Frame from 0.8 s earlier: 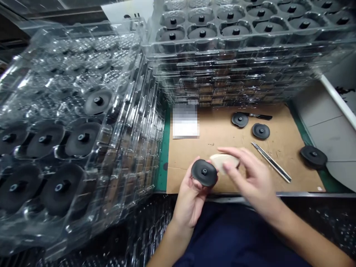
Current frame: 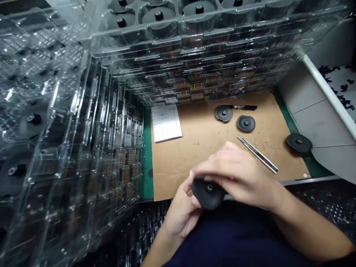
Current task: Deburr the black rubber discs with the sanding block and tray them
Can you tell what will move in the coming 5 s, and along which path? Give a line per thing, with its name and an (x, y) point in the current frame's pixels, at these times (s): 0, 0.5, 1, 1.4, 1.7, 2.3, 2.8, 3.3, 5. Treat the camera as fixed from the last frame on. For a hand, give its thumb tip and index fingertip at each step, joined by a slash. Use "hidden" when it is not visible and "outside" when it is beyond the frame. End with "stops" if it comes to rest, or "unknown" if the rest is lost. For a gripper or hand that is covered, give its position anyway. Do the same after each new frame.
black rubber disc: (208, 191) (205, 181) (197, 158) (191, 169) (192, 173) (201, 192) (209, 191) hidden (201, 190)
cream triangular sanding block: hidden hidden (217, 177) (186, 180) (202, 180) (228, 180) (202, 174) (199, 183) (201, 182)
left hand: (204, 195)/(206, 170) (206, 176)/(211, 158) (184, 157)/(192, 146) (191, 175)/(189, 157) (196, 183)/(192, 162) (186, 197)/(203, 170) (201, 195)/(209, 166) unknown
right hand: (208, 179)/(189, 179) (209, 164)/(193, 159) (220, 175)/(212, 170) (195, 179)/(181, 172) (199, 187)/(184, 180) (227, 179)/(220, 172) (227, 183)/(209, 177) (219, 176)/(200, 177) (214, 181)/(195, 184)

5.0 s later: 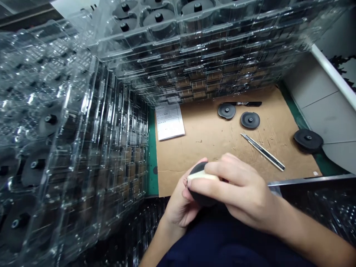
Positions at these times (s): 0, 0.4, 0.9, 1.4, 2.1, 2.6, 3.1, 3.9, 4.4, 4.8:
black rubber disc: (202, 185) (199, 174) (202, 175) (201, 170) (197, 171) (212, 176) (210, 193) (208, 182) (191, 180) (184, 185)
cream triangular sanding block: (201, 177) (222, 186) (211, 172) (213, 166) (194, 169) (231, 179) hidden hidden (206, 159) (210, 157)
left hand: (194, 190)/(207, 162) (185, 181)/(200, 159) (202, 187)/(198, 158) (196, 179)/(195, 156) (200, 173)/(196, 154) (217, 185)/(208, 160) (213, 183)/(214, 165) (199, 191)/(204, 165) (177, 186)/(190, 164) (169, 189)/(187, 166)
right hand: (214, 176)/(196, 179) (222, 178)/(215, 177) (225, 177)/(205, 173) (221, 169)/(210, 163) (211, 174)/(198, 167) (233, 180)/(220, 173) (216, 171)/(200, 169) (223, 172)/(207, 166) (211, 157)/(205, 151) (228, 167)/(219, 163)

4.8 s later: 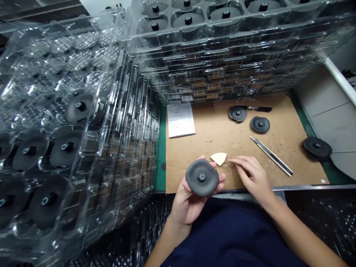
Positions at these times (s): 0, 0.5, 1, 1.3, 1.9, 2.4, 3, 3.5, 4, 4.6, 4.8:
black rubber disc: (202, 177) (225, 186) (236, 204) (242, 216) (248, 199) (259, 204) (265, 197) outside outside hidden hidden
black rubber disc: hidden hidden hidden hidden hidden hidden outside outside outside (285, 187) (262, 186)
left hand: (188, 180)/(203, 161) (231, 201)/(206, 169) (248, 226)/(214, 161) (258, 247)/(227, 165) (250, 219)/(238, 173) (251, 211)/(276, 200) (260, 214)/(257, 175) outside outside (293, 197)/(291, 169) (272, 202)/(259, 169)
right hand: (239, 166)/(230, 162) (249, 178)/(241, 169) (254, 215)/(237, 190) (261, 232)/(256, 221) (273, 213)/(267, 203) (274, 211)/(276, 211) (294, 206)/(286, 198) outside outside (319, 205)/(295, 200) (282, 187)/(274, 202)

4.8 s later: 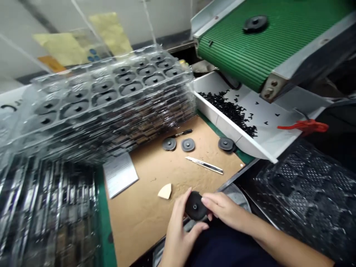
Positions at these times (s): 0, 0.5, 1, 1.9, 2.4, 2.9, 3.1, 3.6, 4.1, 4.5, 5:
black rubber disc: (196, 206) (141, 239) (125, 229) (132, 226) (153, 232) (159, 222) (152, 218) (148, 213) (142, 228) (140, 224) (136, 222)
cream triangular sanding block: (165, 191) (165, 191) (165, 213) (101, 237) (141, 214) (134, 214) (179, 188) (179, 196) (121, 222) (128, 244) (142, 224)
left hand: (203, 219)/(190, 191) (119, 266)/(138, 220) (110, 242)/(119, 218) (122, 253)/(135, 214) (141, 239)/(154, 215) (146, 225)/(158, 200) (135, 233)/(147, 201) (135, 224)/(141, 200) (142, 231)/(142, 210) (141, 232)/(137, 206) (129, 234)/(129, 207)
right hand: (200, 201)/(207, 216) (161, 210)/(161, 213) (161, 211)/(161, 206) (123, 245)/(102, 247) (141, 218)/(130, 224) (152, 204)/(140, 209) (177, 186)/(173, 183) (176, 195)/(173, 190) (136, 233)/(123, 232) (141, 237)/(125, 236) (153, 226)/(138, 223)

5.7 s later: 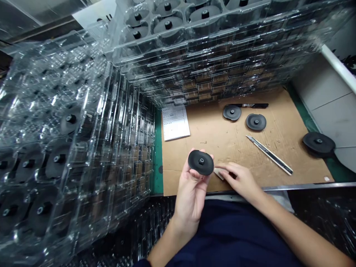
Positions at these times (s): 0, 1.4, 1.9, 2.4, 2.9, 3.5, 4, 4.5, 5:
black rubber disc: (201, 162) (217, 179) (216, 183) (211, 183) (207, 183) (200, 186) (234, 194) (89, 266) (95, 258)
cream triangular sanding block: (220, 173) (206, 155) (232, 166) (191, 166) (230, 156) (219, 156) stops
left hand: (197, 166)/(193, 150) (209, 181)/(217, 163) (206, 186)/(217, 162) unknown
right hand: (224, 166)/(218, 164) (225, 159)/(210, 157) (236, 168)/(228, 163) (222, 171)/(206, 166) (233, 169)/(224, 158) (234, 168)/(226, 158) (248, 211)/(239, 204) (227, 189)/(227, 185) (228, 180)/(226, 171)

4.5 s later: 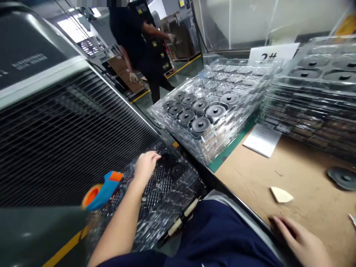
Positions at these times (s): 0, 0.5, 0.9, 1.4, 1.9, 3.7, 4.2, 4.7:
black rubber disc: hidden hidden hidden hidden hidden (288, 177) (304, 190) hidden
cream triangular sanding block: (281, 195) (281, 195) (281, 195) (281, 195) (281, 195) (278, 167) hidden hidden
left hand: (162, 155)/(162, 152) (162, 151)/(159, 146) (193, 176)/(199, 175) (287, 223)/(304, 226) (286, 208)/(291, 212) (291, 179)/(288, 170) (313, 185)/(308, 184) unknown
right hand: (275, 222)/(272, 221) (283, 216)/(281, 211) (273, 193)/(275, 182) unknown

